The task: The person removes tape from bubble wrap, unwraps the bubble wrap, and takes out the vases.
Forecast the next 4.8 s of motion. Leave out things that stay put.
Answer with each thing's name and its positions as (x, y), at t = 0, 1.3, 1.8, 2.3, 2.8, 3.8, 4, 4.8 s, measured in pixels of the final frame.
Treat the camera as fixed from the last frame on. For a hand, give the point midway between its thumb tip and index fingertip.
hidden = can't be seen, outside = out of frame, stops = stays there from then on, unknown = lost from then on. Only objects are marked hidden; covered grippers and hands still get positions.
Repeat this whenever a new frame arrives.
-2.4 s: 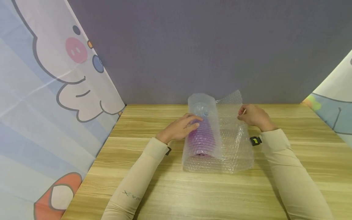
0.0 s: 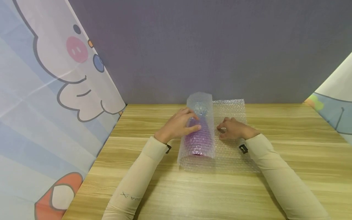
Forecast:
clear bubble wrap sheet: (215, 133) (214, 134) (213, 134) (213, 133) (211, 133) (209, 134) (209, 134) (206, 133)
left hand: (200, 125) (208, 145) (207, 136) (203, 138) (203, 138) (183, 125) (180, 127) (174, 124)

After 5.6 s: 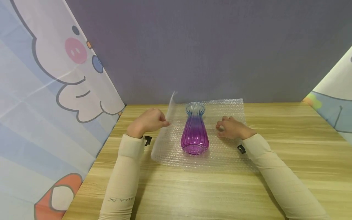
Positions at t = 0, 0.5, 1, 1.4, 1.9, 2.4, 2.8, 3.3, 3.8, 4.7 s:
left hand: (163, 127) (157, 125) (154, 127) (152, 125) (150, 126) (161, 124) (171, 129) (176, 134) stops

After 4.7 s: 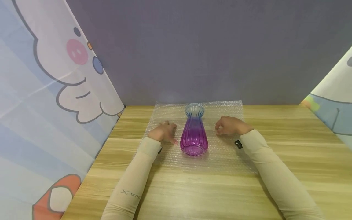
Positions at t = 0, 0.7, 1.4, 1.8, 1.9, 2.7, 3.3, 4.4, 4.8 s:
purple and blue glass vase: (194, 132) (194, 132) (194, 132) (195, 132) (194, 132) (194, 132) (197, 127) (201, 120) (204, 117)
right hand: (218, 132) (207, 123) (195, 128) (195, 128) (195, 128) (195, 128) (198, 124) (204, 117) (207, 115)

